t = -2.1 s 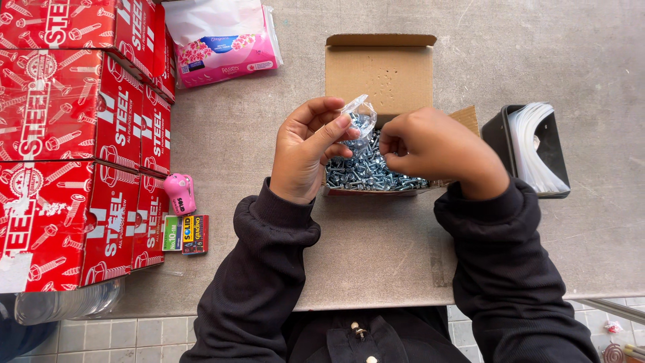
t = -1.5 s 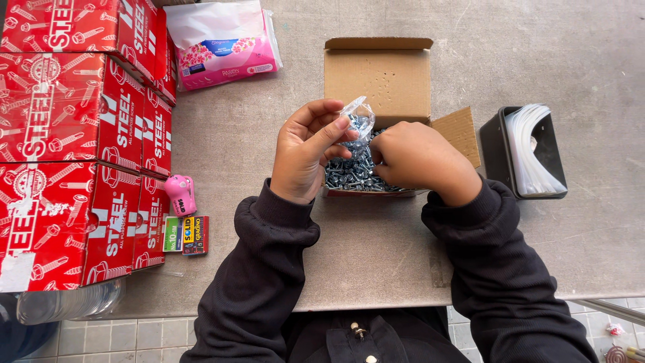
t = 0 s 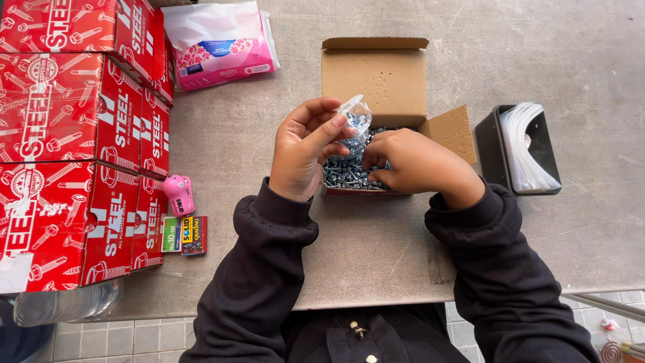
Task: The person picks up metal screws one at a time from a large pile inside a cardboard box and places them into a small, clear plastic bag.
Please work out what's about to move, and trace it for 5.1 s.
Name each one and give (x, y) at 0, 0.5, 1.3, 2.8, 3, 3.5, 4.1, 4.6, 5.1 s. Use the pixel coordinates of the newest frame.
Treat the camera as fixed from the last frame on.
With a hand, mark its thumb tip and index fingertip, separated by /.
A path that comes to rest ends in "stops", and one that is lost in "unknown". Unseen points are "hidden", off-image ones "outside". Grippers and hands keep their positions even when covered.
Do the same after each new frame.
left hand: (341, 117)/(338, 106) (341, 117)/(338, 106) (342, 115)/(338, 103) (343, 117)/(340, 105) (343, 118)/(340, 104) (350, 120)/(350, 122) (351, 120)/(349, 118) (347, 122)/(347, 103) (347, 122)/(343, 101)
right hand: (370, 176)/(373, 170) (392, 138)/(387, 119) (356, 182)/(361, 167) (371, 183)/(374, 156) (374, 182)/(372, 168) (378, 171)/(375, 170) (379, 178)/(382, 169) (375, 112)/(376, 93) (392, 137)/(384, 130)

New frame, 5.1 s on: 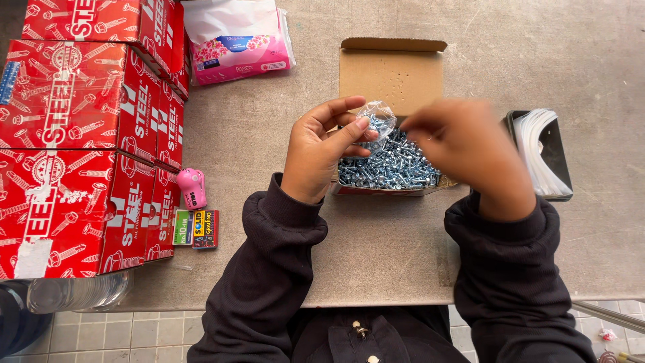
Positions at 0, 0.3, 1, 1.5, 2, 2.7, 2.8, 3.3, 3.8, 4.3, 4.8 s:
right hand: (411, 138)/(403, 131) (395, 178)/(395, 164) (407, 165)/(396, 157) (397, 168)/(405, 166) (396, 172)/(405, 170) (403, 120)/(400, 113) (393, 117)/(388, 110) (404, 169)/(391, 153) (398, 170)/(404, 166) (410, 139)/(409, 137) (413, 111)/(399, 98)

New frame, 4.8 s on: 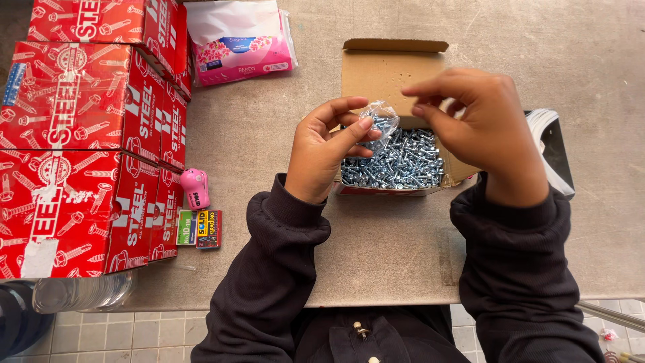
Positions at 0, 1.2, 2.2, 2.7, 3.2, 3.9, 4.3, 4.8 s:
right hand: (416, 111)/(403, 98) (385, 174)/(386, 169) (396, 178)/(389, 166) (388, 170)/(391, 165) (416, 117)/(418, 120) (402, 176)/(393, 156) (402, 170)/(403, 165) (412, 170)/(411, 161)

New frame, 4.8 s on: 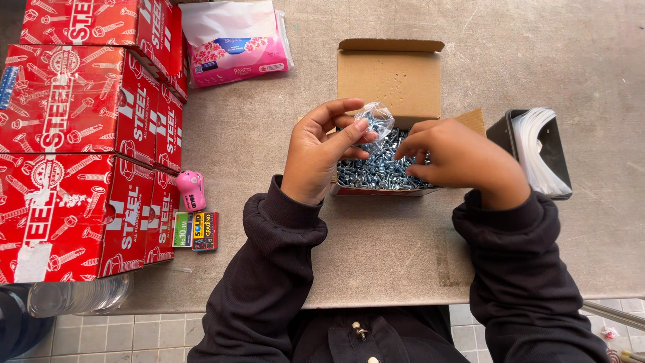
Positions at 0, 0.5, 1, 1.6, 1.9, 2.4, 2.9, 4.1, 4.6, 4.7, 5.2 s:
small clear plastic bag: (374, 126) (374, 126) (371, 126) (383, 123) (390, 121) (387, 128) (378, 118) (402, 118) (394, 119) stops
silver metal screw: hidden hidden hidden hidden hidden hidden hidden (427, 132) (421, 103) (415, 98) hidden
left hand: (365, 122)/(360, 103) (365, 122)/(360, 102) (363, 125)/(361, 105) (378, 110)/(367, 91) (379, 112)/(373, 96) (370, 116)/(369, 112) (371, 93)/(371, 90) (394, 129)/(405, 127) (384, 125)/(402, 127) (383, 126)/(402, 127) (381, 125)/(398, 122)
right hand: (408, 171)/(407, 162) (405, 163)/(409, 159) (381, 109)/(379, 103) (404, 91)/(405, 104) (418, 92)/(421, 101) (413, 97)/(423, 106) (401, 168)/(395, 145) (432, 133)/(431, 131) (428, 101)/(429, 92) (420, 97)/(422, 90) (428, 134)/(416, 127)

